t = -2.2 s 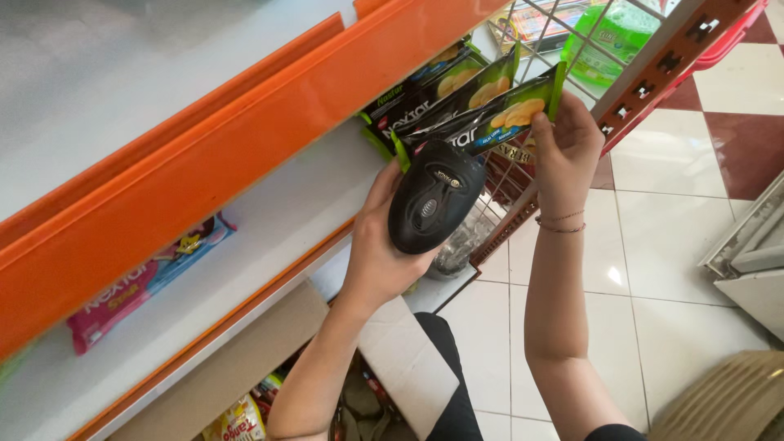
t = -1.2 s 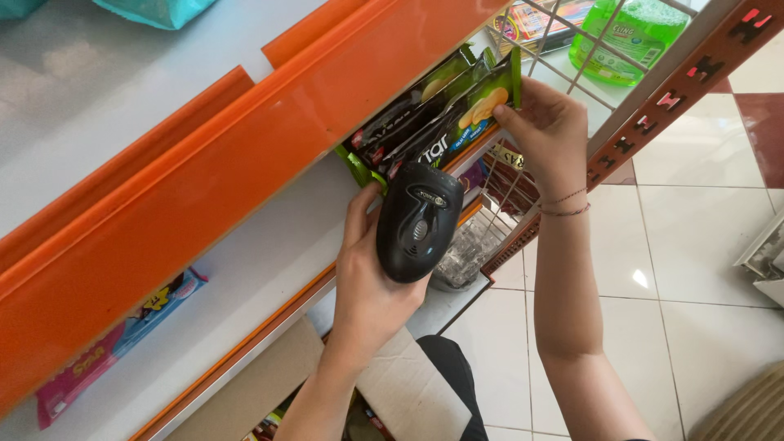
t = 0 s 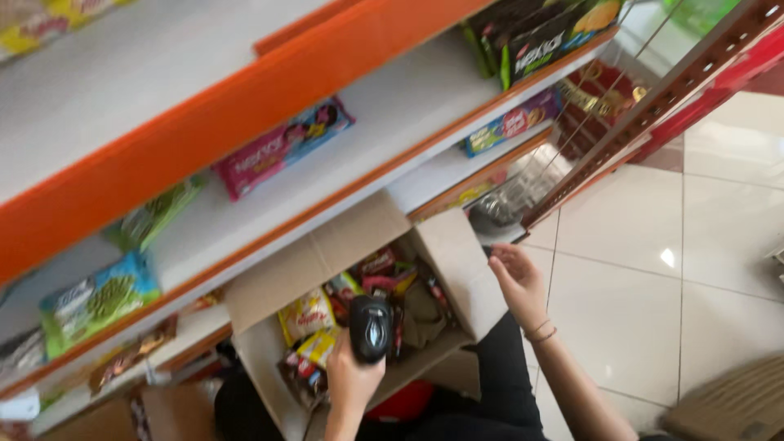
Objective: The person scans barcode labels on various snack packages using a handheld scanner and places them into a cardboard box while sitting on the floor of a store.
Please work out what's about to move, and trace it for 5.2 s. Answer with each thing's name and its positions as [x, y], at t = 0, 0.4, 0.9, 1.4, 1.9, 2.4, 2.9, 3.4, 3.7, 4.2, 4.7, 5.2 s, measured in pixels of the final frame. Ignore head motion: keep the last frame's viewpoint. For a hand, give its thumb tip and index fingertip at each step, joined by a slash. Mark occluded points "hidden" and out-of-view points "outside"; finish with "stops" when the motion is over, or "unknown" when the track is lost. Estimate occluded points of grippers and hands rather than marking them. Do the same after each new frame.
black handheld barcode scanner: [370, 327] [326, 345] [317, 346] [315, 343] [296, 354] [288, 394] [292, 398] [292, 401] [289, 403] [295, 381] [292, 397] [298, 392]
navy and brown Arden cookie pack: hidden hidden hidden hidden hidden [273, 345] [273, 345] [273, 345] [273, 345] [273, 345] [278, 350] [279, 375]
yellow Tango wafer pack: [305, 316] [305, 316] [305, 316] [305, 316] [303, 319] [348, 323] [323, 334] stops
yellow Tango wafer pack: [320, 348] [320, 348] [320, 348] [320, 348] [320, 348] [320, 348] [294, 384] [284, 404] outside stops
left hand: [378, 343]/[364, 335] [342, 356]/[332, 349] [333, 356]/[323, 350] [330, 352]/[319, 348] [317, 356]/[307, 355] [313, 391]/[301, 390] [316, 394]/[295, 391] [316, 395]/[295, 394] [314, 397]/[292, 397] [316, 385]/[300, 378] [317, 398]/[298, 392] [321, 404]/[300, 389]
right hand: [492, 261]/[495, 248] [416, 301]/[416, 291] [389, 313]/[392, 296] [368, 315]/[360, 298] [340, 325]/[350, 323] [390, 297]/[394, 302] [336, 392]/[316, 360] [383, 342]/[360, 309] [322, 346]/[309, 331] [319, 321]/[321, 310] [318, 341]/[318, 332] [329, 364]/[324, 348]

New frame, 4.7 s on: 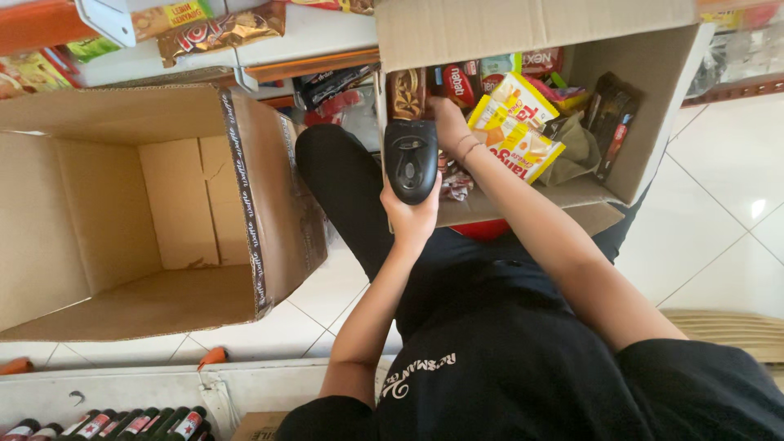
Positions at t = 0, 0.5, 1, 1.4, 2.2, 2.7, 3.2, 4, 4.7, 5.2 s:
black handheld barcode scanner: [410, 159] [426, 157] [420, 159] [434, 156] [470, 176] [487, 176] [536, 209] [500, 167] outside outside
navy and brown Arden cookie pack: [408, 98] [468, 115] [517, 108] [512, 151] [579, 122] [583, 119] [554, 128] [626, 123] outside outside
left hand: [439, 173]/[419, 157] [449, 181]/[428, 154] [442, 187]/[438, 154] [461, 188]/[452, 153] [488, 201]/[478, 186] [501, 199]/[495, 182] [546, 246]/[550, 189] [529, 199]/[513, 143] outside outside
right hand: [418, 119]/[420, 109] [450, 146]/[452, 125] [514, 143]/[526, 125] [492, 175]/[490, 159] [603, 144]/[598, 130] [603, 146]/[603, 128] [545, 174]/[542, 151] [645, 138]/[669, 100] outside outside

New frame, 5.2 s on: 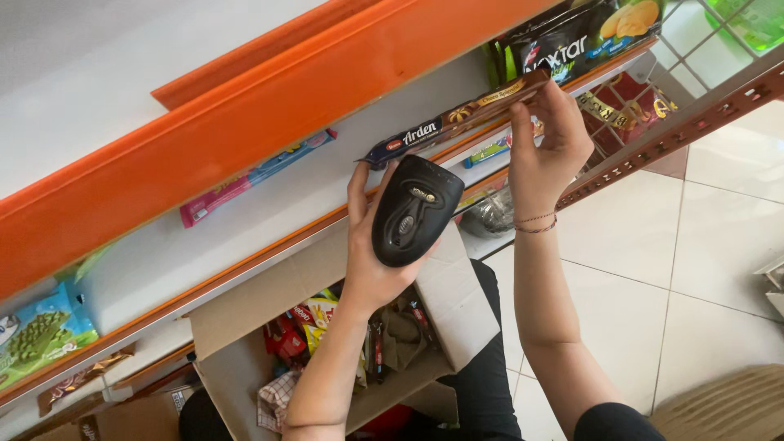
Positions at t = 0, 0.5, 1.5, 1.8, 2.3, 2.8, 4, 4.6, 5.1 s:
black handheld barcode scanner: [414, 209] [413, 210] [412, 259] [339, 335] [306, 352] [302, 347] stops
navy and brown Arden cookie pack: [456, 120] [435, 124] [426, 117] [424, 111] hidden hidden hidden hidden hidden
yellow Tango wafer pack: [317, 338] [317, 338] [317, 338] [317, 338] [317, 338] [339, 357] [333, 395] [313, 395] [313, 395]
dark brown snack pack with yellow ends: hidden hidden hidden hidden hidden [340, 368] [337, 356] [339, 322] [307, 335]
left hand: [438, 235]/[408, 171] [431, 229]/[391, 169] [416, 286]/[397, 229] [359, 347]/[338, 320] [328, 361]/[313, 357] [324, 356]/[312, 350] [324, 351]/[320, 354] [317, 359]/[305, 354] [319, 357]/[302, 349]
right hand: [519, 104]/[541, 76] [502, 103]/[519, 77] [504, 95]/[514, 76] [484, 178]/[492, 164] [366, 331]/[364, 304] [361, 334]/[353, 311] [355, 347]/[358, 338] [365, 311]/[367, 309] [374, 254]/[374, 241]

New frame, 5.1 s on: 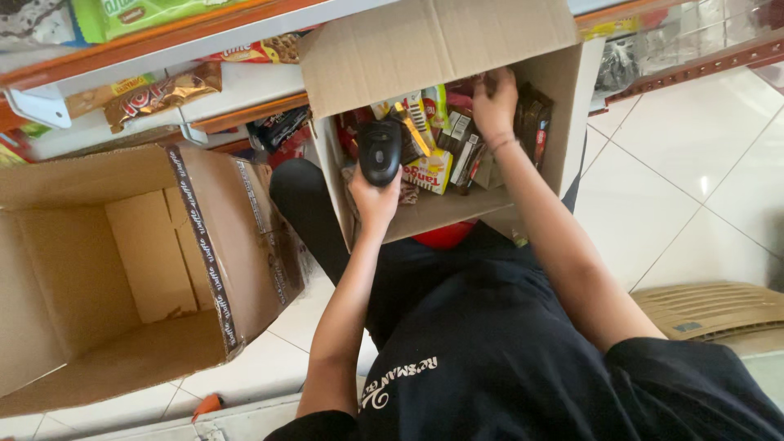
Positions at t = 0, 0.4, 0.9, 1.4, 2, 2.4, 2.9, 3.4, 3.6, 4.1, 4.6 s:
black handheld barcode scanner: [380, 151] [406, 141] [412, 159] [417, 153] [407, 188] [423, 207] [419, 212] [467, 244] [458, 246] [394, 230] [416, 195]
red and blue Nextar Star pack: [468, 88] [467, 91] [479, 90] [488, 169] [482, 157] [486, 156] [486, 155] [449, 148] [439, 150] [470, 184] [511, 146]
dark brown snack pack with yellow ends: [404, 131] [387, 140] stops
left hand: [398, 166]/[382, 152] [422, 156]/[411, 141] [431, 176]/[420, 161] [438, 183]/[436, 148] [432, 208]/[419, 192] [441, 224]/[430, 209] [437, 230]/[426, 216] [489, 276]/[448, 176] [483, 276]/[428, 173] [421, 261]/[410, 222] [448, 226]/[419, 161]
right hand: [479, 78]/[485, 62] [472, 68]/[478, 53] [481, 99]/[492, 89] [516, 189]/[512, 181] [516, 175]/[513, 144] [520, 177]/[519, 145] [524, 173]/[524, 142] [462, 206]/[464, 161] [450, 215]/[445, 173] [503, 174]/[547, 114] [563, 142]/[561, 120]

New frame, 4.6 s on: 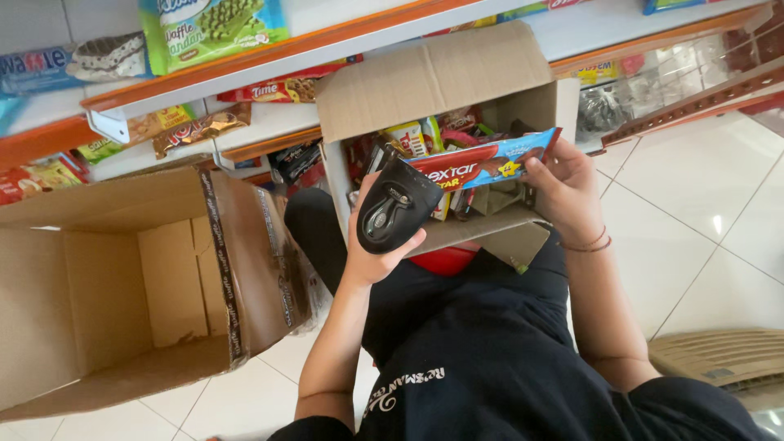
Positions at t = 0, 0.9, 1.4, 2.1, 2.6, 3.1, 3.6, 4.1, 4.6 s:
black handheld barcode scanner: [396, 207] [427, 82] [424, 17] [428, 4] [400, 104] [375, 186] [361, 176] [360, 180] [357, 181]
red and blue Nextar Star pack: [478, 164] outside outside outside outside hidden hidden hidden hidden
yellow Tango wafer pack: [419, 189] [419, 189] [419, 189] [419, 189] [419, 189] [419, 189] [410, 196] [408, 197] [384, 210]
left hand: [425, 234]/[397, 177] [459, 125]/[422, 24] [457, 69]/outside [453, 45]/outside [437, 129]/[419, 93] [395, 205]/[386, 195] [379, 190]/[375, 189] stops
right hand: [527, 162]/[524, 144] outside outside outside outside [464, 154]/[472, 126] [431, 191]/[433, 171] [430, 192]/[437, 179] [421, 216]/[416, 200]

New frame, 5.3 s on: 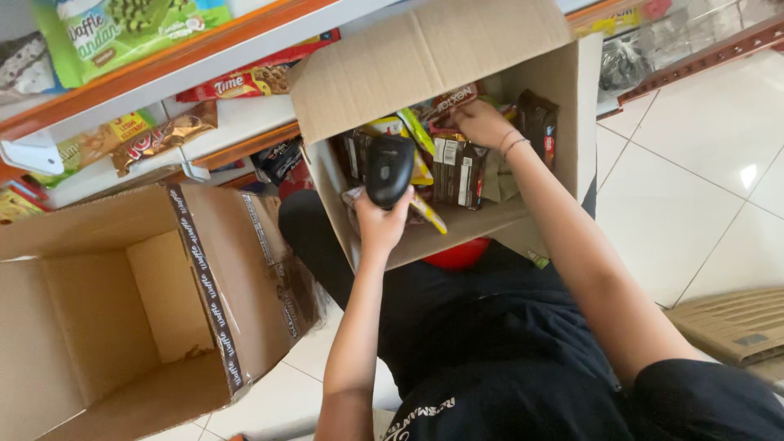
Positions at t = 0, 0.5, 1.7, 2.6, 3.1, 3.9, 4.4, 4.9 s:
black handheld barcode scanner: [388, 169] [428, 145] [394, 191] [414, 232] [412, 230] [373, 205] [400, 229] [404, 205]
red and blue Nextar Star pack: [453, 100] [462, 116] [479, 181] [493, 177] [493, 173] [446, 200] [519, 181] [507, 146]
left hand: [408, 186]/[397, 176] [441, 163]/[430, 144] [427, 217]/[419, 173] [430, 248]/[420, 239] [434, 251]/[425, 233] [405, 232]/[390, 198] [427, 264]/[416, 215] [435, 242]/[415, 184]
right hand: [452, 111]/[453, 116] [453, 104]/[464, 83] [541, 189]/[545, 140] [537, 191]/[529, 167] [522, 202]/[524, 173] [521, 193]/[500, 176] [488, 200]/[492, 185] [567, 137]/[581, 105]

